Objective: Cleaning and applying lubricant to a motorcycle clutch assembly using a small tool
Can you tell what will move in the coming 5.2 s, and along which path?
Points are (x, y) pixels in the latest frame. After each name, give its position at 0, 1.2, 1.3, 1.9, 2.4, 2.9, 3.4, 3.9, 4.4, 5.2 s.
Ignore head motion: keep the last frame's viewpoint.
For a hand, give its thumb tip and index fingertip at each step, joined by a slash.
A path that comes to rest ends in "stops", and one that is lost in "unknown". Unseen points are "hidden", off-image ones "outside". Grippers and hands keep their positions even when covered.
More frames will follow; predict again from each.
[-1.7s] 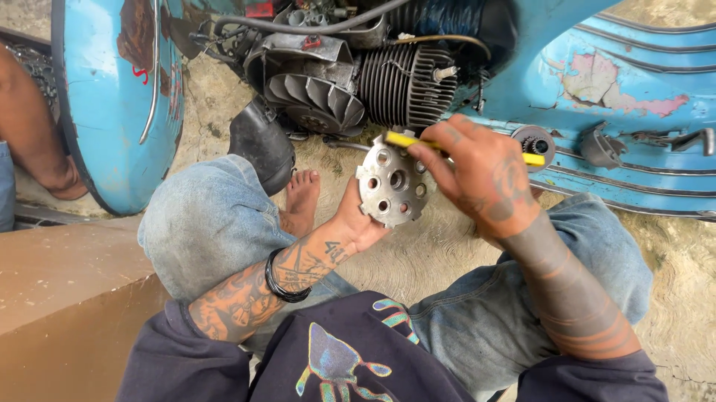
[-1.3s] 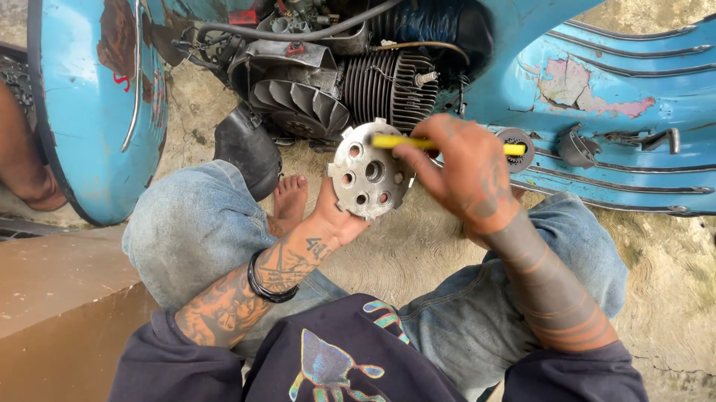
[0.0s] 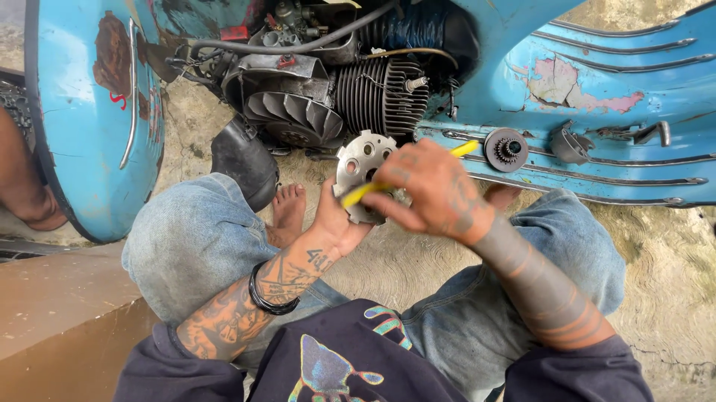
round perforated metal clutch plate: (369, 175) (359, 165) (359, 163) (358, 170) (362, 169) stops
small yellow-handled brush: (409, 173) (424, 163) (435, 151) (437, 150) (443, 141) (452, 138) (445, 153) (458, 143) (431, 166) (456, 152)
left hand: (344, 162)/(371, 165) (334, 153)/(362, 149) (332, 153)/(358, 149) (333, 150)/(357, 147) (334, 149)/(359, 146) (336, 154)/(363, 152) (335, 154)/(364, 154) (336, 153)/(367, 155) (336, 152)/(370, 155) (339, 152)/(374, 151)
right hand: (365, 190)/(381, 181) (384, 189)/(396, 175) (390, 179)/(402, 166) (392, 169)/(407, 157) (395, 166)/(407, 156) (403, 155)/(417, 147) (399, 167)/(411, 161) (409, 158)/(420, 152) (390, 175)/(400, 171) (414, 147)/(422, 148)

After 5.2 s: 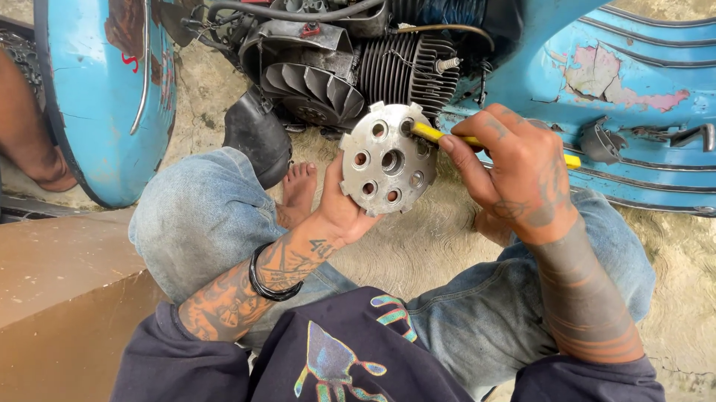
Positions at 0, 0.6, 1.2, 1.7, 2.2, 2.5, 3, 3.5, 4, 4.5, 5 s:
round perforated metal clutch plate: (388, 160) (393, 164) (381, 151) (382, 154) (384, 158) (384, 162) (386, 168) (386, 170) (387, 176) (380, 167) (382, 171)
small yellow-handled brush: (493, 145) (498, 150) (510, 135) (492, 167) (489, 169) (488, 171) (486, 177) (485, 178) (487, 177) (504, 145) (524, 122)
left hand: (364, 136)/(402, 136) (372, 156)/(406, 161) (347, 148)/(386, 142) (341, 151)/(386, 141) (335, 155)/(388, 141) (341, 160)/(388, 145) (348, 169)/(394, 152) (360, 176)/(396, 161) (361, 174)/(397, 164) (326, 170)/(361, 156) (292, 157)/(329, 134)
right hand: (447, 136)/(455, 137) (453, 154)/(457, 154) (501, 116)/(497, 139) (476, 161)/(451, 128) (453, 177)/(431, 132) (449, 178)/(430, 133) (445, 185)/(431, 141) (439, 190)/(426, 144) (440, 191)/(428, 149) (499, 142)/(476, 113) (538, 116)/(511, 99)

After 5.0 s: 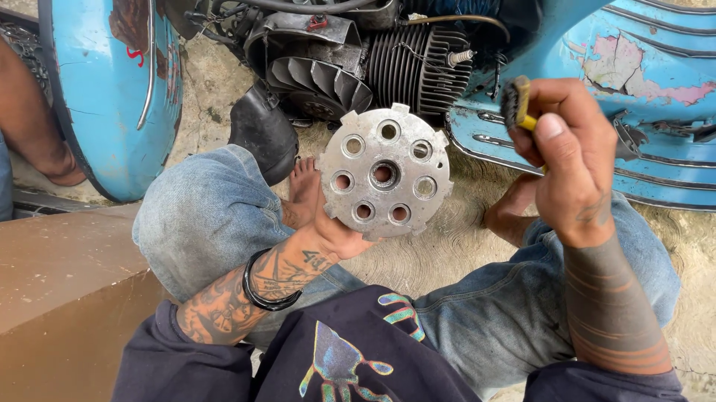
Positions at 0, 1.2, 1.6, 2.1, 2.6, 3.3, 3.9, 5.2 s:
round perforated metal clutch plate: (385, 173) (384, 158) (438, 164) (445, 194) (450, 217) (442, 217) (437, 219) (444, 222)
small yellow-handled brush: (535, 126) (510, 237) (532, 204) (557, 188) (521, 176) (492, 178) (483, 178) (494, 184)
left hand: (292, 159)/(330, 134) (359, 161)/(381, 135) (414, 147)/(432, 134) (430, 185)/(459, 171) (444, 217)/(464, 190) (433, 217)/(451, 181) (434, 217)/(450, 189) (437, 222)/(453, 188)
right hand: (550, 121)/(520, 101) (566, 242)/(585, 216) (504, 205)/(503, 193) (564, 181)/(550, 172) (475, 187)/(479, 164) (460, 190)/(481, 195) (454, 193)/(463, 193) (459, 195)/(479, 203)

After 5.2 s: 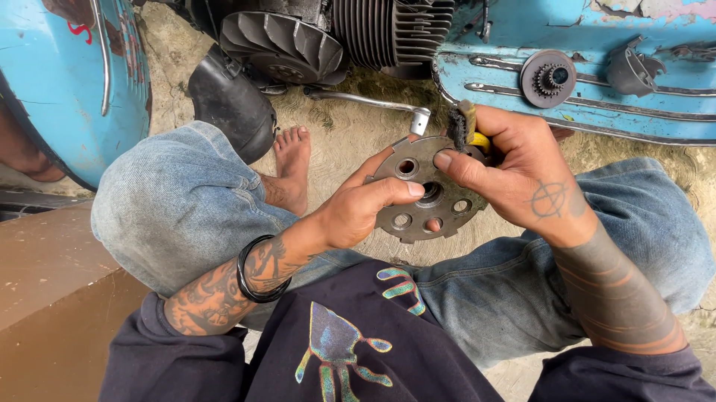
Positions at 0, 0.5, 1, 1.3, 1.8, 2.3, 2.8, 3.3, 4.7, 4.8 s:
round perforated metal clutch plate: (427, 188) (425, 182) (429, 187) (422, 179) (436, 179) (444, 189) (446, 189) (442, 190) (437, 193) (437, 192)
small yellow-handled brush: (481, 140) (469, 136) (482, 137) (474, 131) (483, 121) (485, 128) (480, 127) (466, 133) (455, 134) (454, 134)
left hand: (419, 190)/(437, 148) (418, 182)/(431, 144) (413, 181)/(438, 147) (400, 172)/(432, 164) (427, 186)/(440, 148) (429, 188)/(452, 152) (430, 187)/(451, 162) (429, 191)/(451, 160) (429, 187)/(447, 166) (429, 187)/(446, 167)
right hand: (442, 157)/(465, 164) (450, 152)/(454, 153) (449, 149)/(467, 163) (442, 145)/(442, 150) (455, 136)/(452, 142) (447, 148)/(446, 147) (437, 158)/(460, 151) (431, 164)/(459, 162) (437, 166)/(449, 161) (437, 167)/(450, 161)

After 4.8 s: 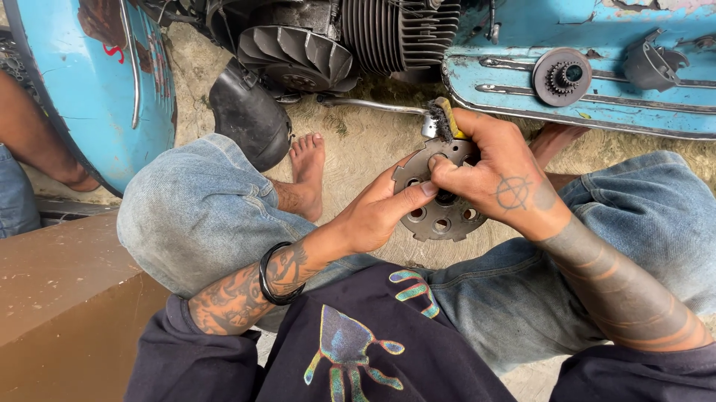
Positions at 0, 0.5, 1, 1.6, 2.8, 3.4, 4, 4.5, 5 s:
round perforated metal clutch plate: (443, 190) (442, 190) (446, 197) (440, 180) (426, 154) (426, 153) (418, 155) (423, 156) (407, 157)
small yellow-handled brush: (459, 132) (462, 132) (547, 87) (525, 101) (463, 103) (462, 105) (449, 106) (465, 108) (506, 103)
left hand: (434, 185)/(452, 165) (428, 185)/(450, 158) (423, 186)/(446, 168) (420, 174)/(436, 158) (419, 176)/(416, 129) (417, 177)/(417, 131) (413, 173)/(409, 132) (409, 162)/(416, 124) (342, 127)/(403, 115)
right hand: (443, 165)/(456, 158) (432, 161)/(442, 159) (524, 101)/(510, 95) (492, 103)/(490, 104) (412, 150)/(448, 116) (412, 151)/(450, 119) (409, 147)/(442, 130) (424, 144)/(450, 118) (468, 110)/(481, 96)

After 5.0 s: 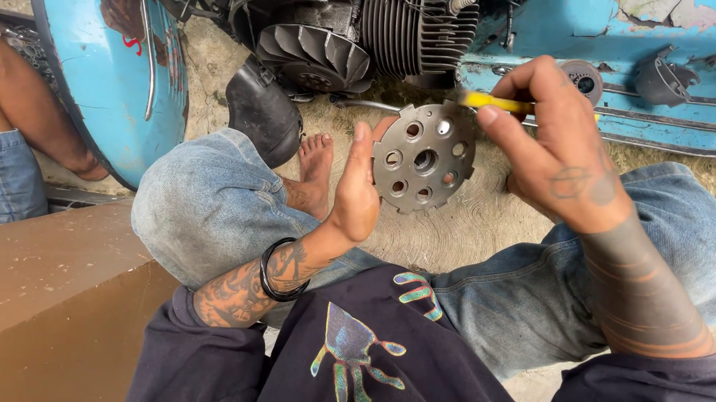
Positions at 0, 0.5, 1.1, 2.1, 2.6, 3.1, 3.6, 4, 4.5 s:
round perforated metal clutch plate: (423, 157) (416, 162) (406, 168) (408, 148) (418, 168) (420, 167) (422, 176) (433, 164) (390, 109)
small yellow-handled brush: (526, 108) (508, 128) (497, 121) (500, 71) (450, 102) (443, 106) (441, 118) (559, 61) (453, 125)
left hand: (361, 125)/(421, 116) (367, 131)/(411, 123) (359, 124)/(405, 124) (343, 108)/(388, 111) (365, 120)/(423, 119) (370, 132)/(424, 121) (382, 141)/(431, 152) (368, 122)/(429, 120) (332, 107)/(371, 76)
right hand: (488, 114)/(501, 101) (435, 141)/(449, 128) (426, 147)/(437, 132) (471, 76)/(479, 64) (411, 131)/(438, 116) (415, 140)/(436, 130) (424, 150)/(446, 142) (545, 70)/(561, 39) (403, 143)/(404, 122)

